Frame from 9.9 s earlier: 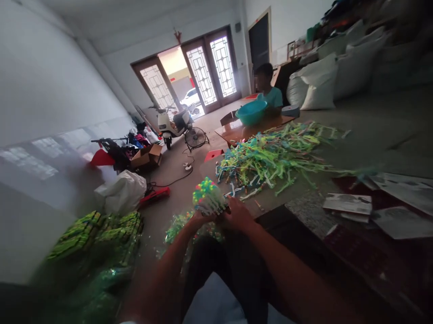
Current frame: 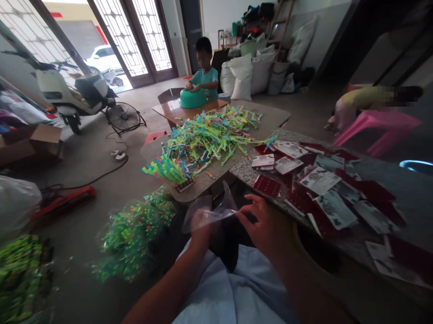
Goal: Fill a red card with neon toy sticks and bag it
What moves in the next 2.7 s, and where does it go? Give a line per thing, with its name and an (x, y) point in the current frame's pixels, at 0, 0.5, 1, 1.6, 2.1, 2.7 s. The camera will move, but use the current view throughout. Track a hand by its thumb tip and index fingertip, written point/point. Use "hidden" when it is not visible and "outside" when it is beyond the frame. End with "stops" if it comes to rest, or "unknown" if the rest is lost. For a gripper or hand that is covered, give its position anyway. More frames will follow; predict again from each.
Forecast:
clear plastic bag: (211, 211) (199, 223) (170, 233) (145, 257) (160, 240) (155, 225)
left hand: (210, 216)/(207, 217) (180, 223)/(178, 224) (127, 247)/(117, 250) (169, 238)/(170, 240) unknown
right hand: (240, 212)/(241, 212) (219, 212)/(222, 211) (194, 220)/(201, 226) (162, 230)/(171, 241) (181, 221)/(187, 226) (177, 217)/(183, 221)

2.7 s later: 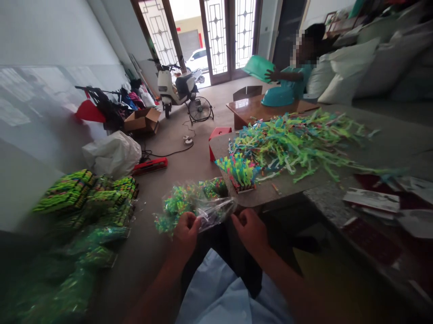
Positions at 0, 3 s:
red card filled with neon toy sticks: (239, 173) (239, 251)
clear plastic bag: (214, 214) (229, 214)
left hand: (201, 218)/(198, 223) (235, 184)/(230, 189)
right hand: (234, 217)/(238, 223) (250, 233)/(235, 229)

